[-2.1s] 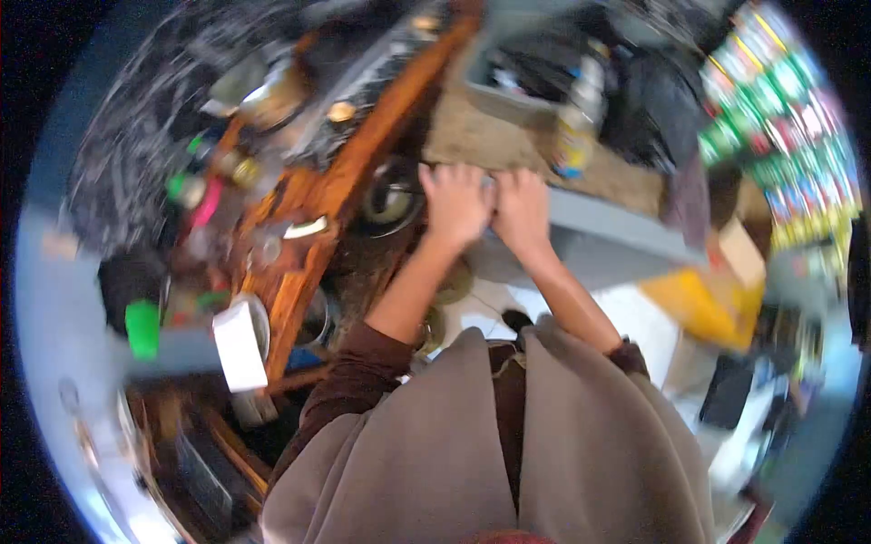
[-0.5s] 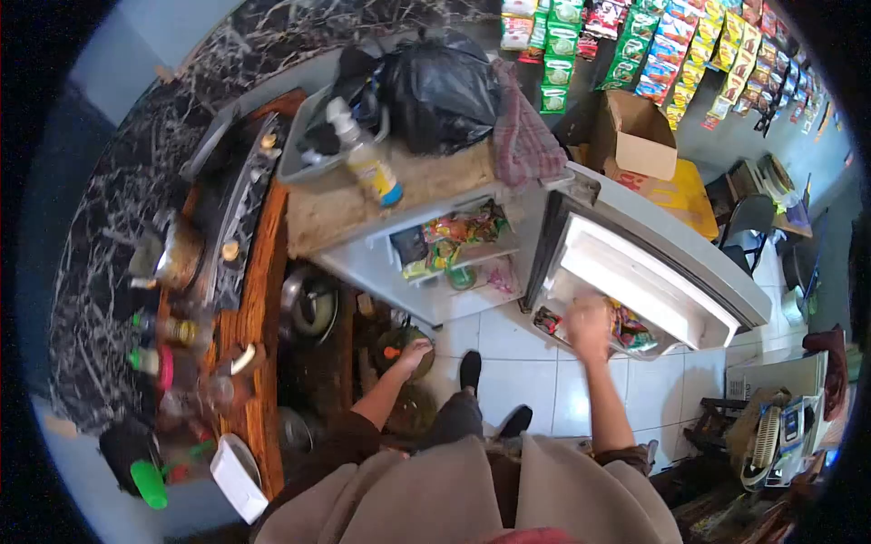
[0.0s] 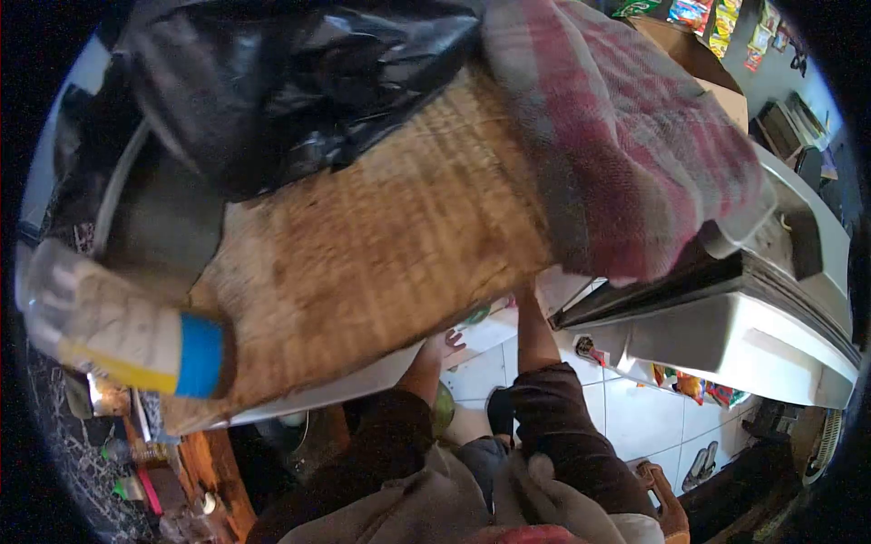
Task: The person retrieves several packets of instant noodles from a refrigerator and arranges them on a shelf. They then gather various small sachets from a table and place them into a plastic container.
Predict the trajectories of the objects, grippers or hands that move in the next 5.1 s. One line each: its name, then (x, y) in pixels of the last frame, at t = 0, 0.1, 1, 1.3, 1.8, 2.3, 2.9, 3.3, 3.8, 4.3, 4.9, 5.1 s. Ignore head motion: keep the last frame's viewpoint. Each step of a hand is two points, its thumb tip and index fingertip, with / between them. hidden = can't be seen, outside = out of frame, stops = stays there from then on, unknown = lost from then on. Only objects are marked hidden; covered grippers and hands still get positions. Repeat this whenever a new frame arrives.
grey mini refrigerator door: (728, 320) (728, 320) (751, 328) (743, 328) (703, 508) outside stops
left hand: (440, 317)/(450, 322) (438, 308)/(448, 312) outside/(426, 531) unknown

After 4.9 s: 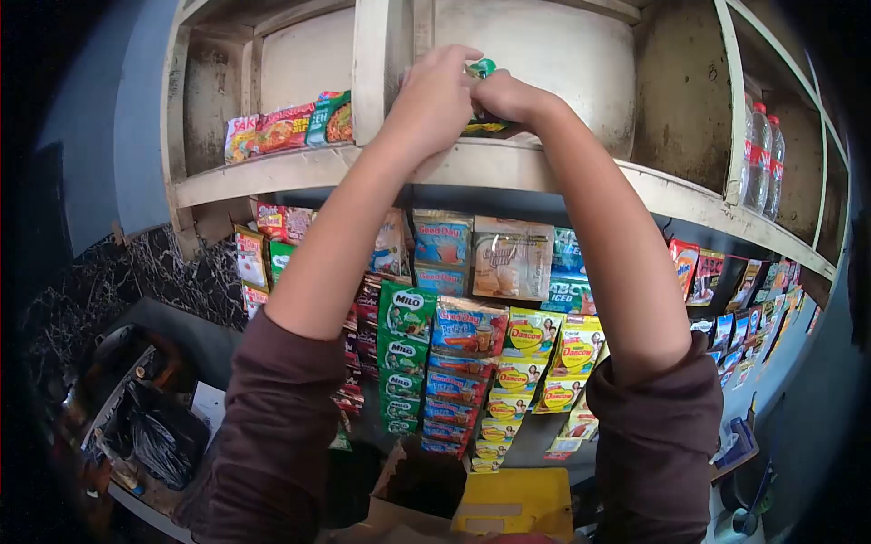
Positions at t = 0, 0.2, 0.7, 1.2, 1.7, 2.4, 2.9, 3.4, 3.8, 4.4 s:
grey mini refrigerator door: outside outside outside outside outside outside (185, 536) (208, 536) outside outside
green Soto Mie noodle packet: (486, 98) (485, 106) (474, 107) (452, 105) (452, 105) hidden hidden hidden hidden hidden
left hand: (465, 78)/(467, 47) (455, 99)/(468, 68) (446, 127)/(451, 80) (448, 216)/(436, 135) outside/(305, 536) unknown
right hand: (456, 67)/(468, 86) (471, 89)/(499, 64) (461, 143)/(485, 85) (524, 136)/(552, 79) (410, 540)/(409, 515) outside (119, 506)/(113, 497) (121, 492)/(124, 488) (121, 532)/(122, 527) unknown

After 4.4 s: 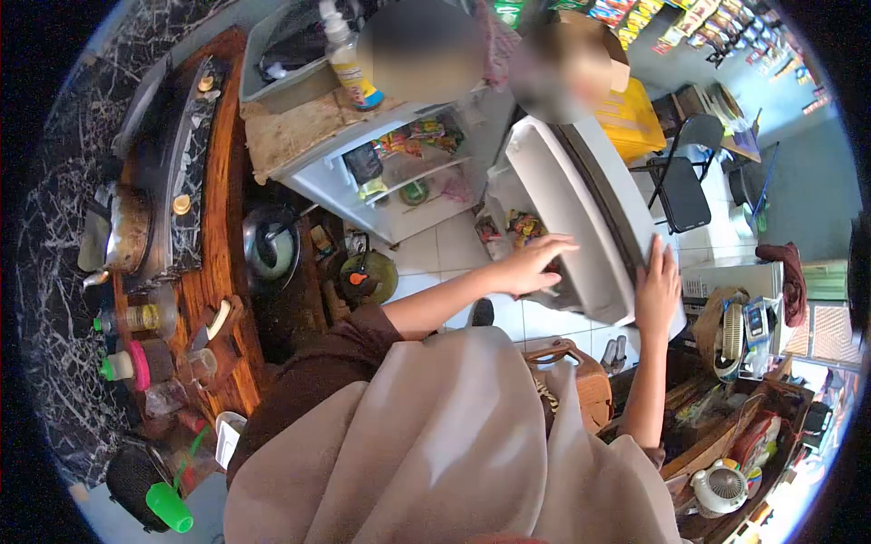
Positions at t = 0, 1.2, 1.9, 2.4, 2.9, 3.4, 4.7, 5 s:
grey mini refrigerator door: (592, 224) (604, 203) (604, 203) (592, 186) (562, 215) (455, 186) stops
yellow Kari Ayam noodle packet: hidden hidden (424, 184) (503, 143) (492, 167) (349, 197) (758, 49) hidden
green Soto Mie noodle packet: hidden hidden (513, 178) (708, 179) (640, 247) (530, 241) (782, 76) hidden
left hand: (554, 279)/(575, 248) (417, 129)/(412, 127) (399, 196)/(404, 193) (457, 169)/(473, 151) (430, 187)/(458, 167) (302, 228)/(329, 200) (741, 19)/(756, 26) unknown
right hand: (639, 270)/(659, 235) (442, 156)/(443, 158) (539, 187)/(541, 188) (728, 187)/(717, 172) (671, 265)/(669, 262) (586, 264)/(573, 248) (785, 84)/(782, 73) unknown

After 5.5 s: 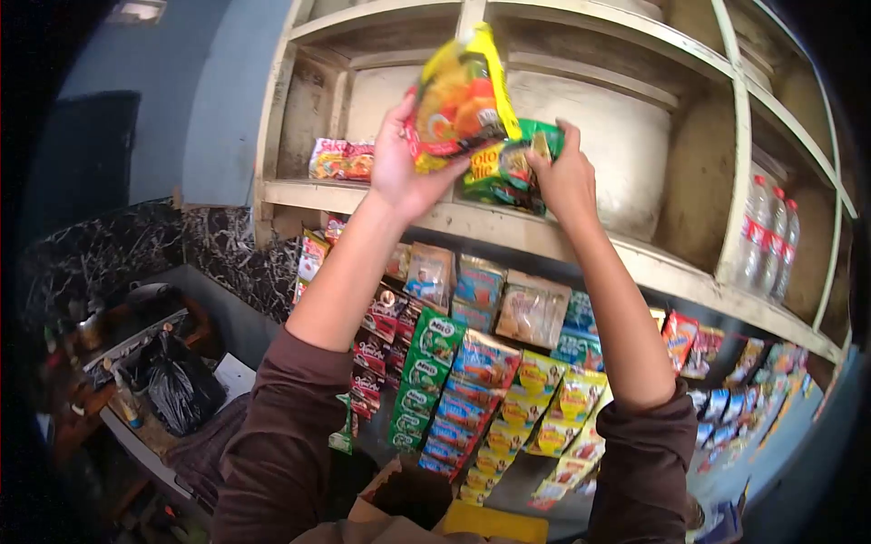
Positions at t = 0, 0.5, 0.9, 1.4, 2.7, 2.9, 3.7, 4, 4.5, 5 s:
grey mini refrigerator door: (143, 462) (143, 462) (143, 462) (143, 462) (143, 462) (143, 462) (143, 462) (143, 462) (174, 483) (168, 495)
yellow Kari Ayam noodle packet: (460, 102) (511, 150) (610, 110) (604, 192) (615, 205) (597, 231) hidden hidden hidden hidden
left hand: (402, 98)/(451, 92) (467, 124)/(496, 124) (594, 97)/(556, 90) (584, 186)/(574, 176) (620, 193)/(615, 161) (554, 369)/(565, 317) outside/(137, 531) (118, 529)/(103, 510) (114, 421)/(114, 412) (102, 440)/(101, 430)
right hand: (533, 157)/(565, 129) (530, 182)/(538, 157) (617, 120)/(614, 119) (615, 186)/(619, 168) (619, 209)/(621, 172) (591, 355)/(612, 305) outside outside/(157, 531) (116, 422)/(118, 416) (104, 439)/(105, 433)

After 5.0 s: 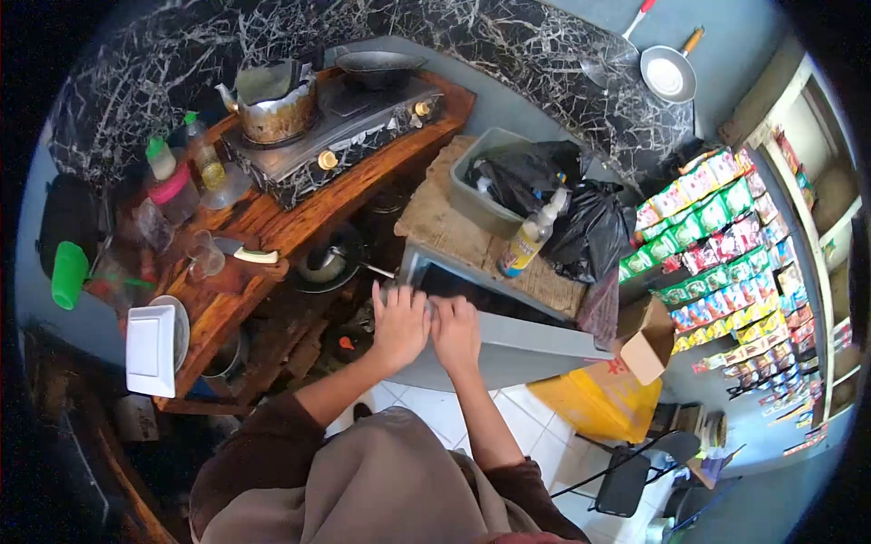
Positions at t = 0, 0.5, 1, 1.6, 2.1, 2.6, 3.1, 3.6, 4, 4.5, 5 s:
grey mini refrigerator door: (497, 354) (522, 431) (570, 439) (576, 427) (576, 427) (576, 427) (576, 434) (562, 440) (527, 412) (480, 346) (480, 346)
pale yellow Ayam Bawang noodle packet: hidden hidden hidden hidden hidden hidden (494, 363) (547, 423) (524, 377) (428, 315) (625, 411)
yellow Kari Ayam noodle packet: hidden hidden hidden hidden hidden (496, 316) (681, 442) (625, 471) (524, 467) (533, 387) (657, 481)
left hand: (427, 315)/(421, 298) (488, 496)/(492, 480) (473, 462)/(485, 453) (458, 317)/(461, 315) (460, 251)/(458, 243) (444, 278)/(442, 271) (471, 342)/(471, 341) (527, 416)/(537, 392) (499, 362)/(520, 361) (397, 294)/(434, 298) (615, 400)/(623, 396)
right hand: (436, 314)/(438, 301) (505, 488)/(521, 471) (618, 486)/(640, 482) (501, 380)/(507, 374) (490, 283)/(493, 285) (499, 330)/(496, 330) (693, 453)/(692, 449) (646, 483)/(641, 477) (558, 482)/(548, 477) (562, 418)/(557, 391) (661, 500)/(668, 490)

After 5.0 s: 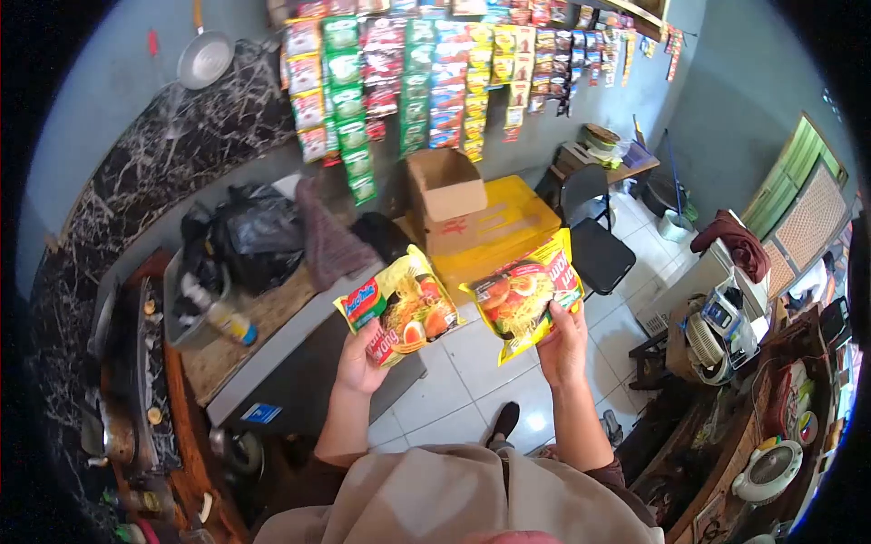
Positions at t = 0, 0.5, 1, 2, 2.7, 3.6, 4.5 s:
pale yellow Ayam Bawang noodle packet: (400, 307) (563, 182) (508, 108) outside outside outside outside
yellow Kari Ayam noodle packet: (528, 295) (643, 219) (593, 136) outside outside hidden hidden
left hand: (373, 321)/(383, 302) (551, 190)/(547, 179) (502, 111)/(497, 105) outside outside outside outside
right hand: (556, 303)/(558, 279) (655, 226)/(650, 217) (605, 150)/(605, 129) outside outside outside outside

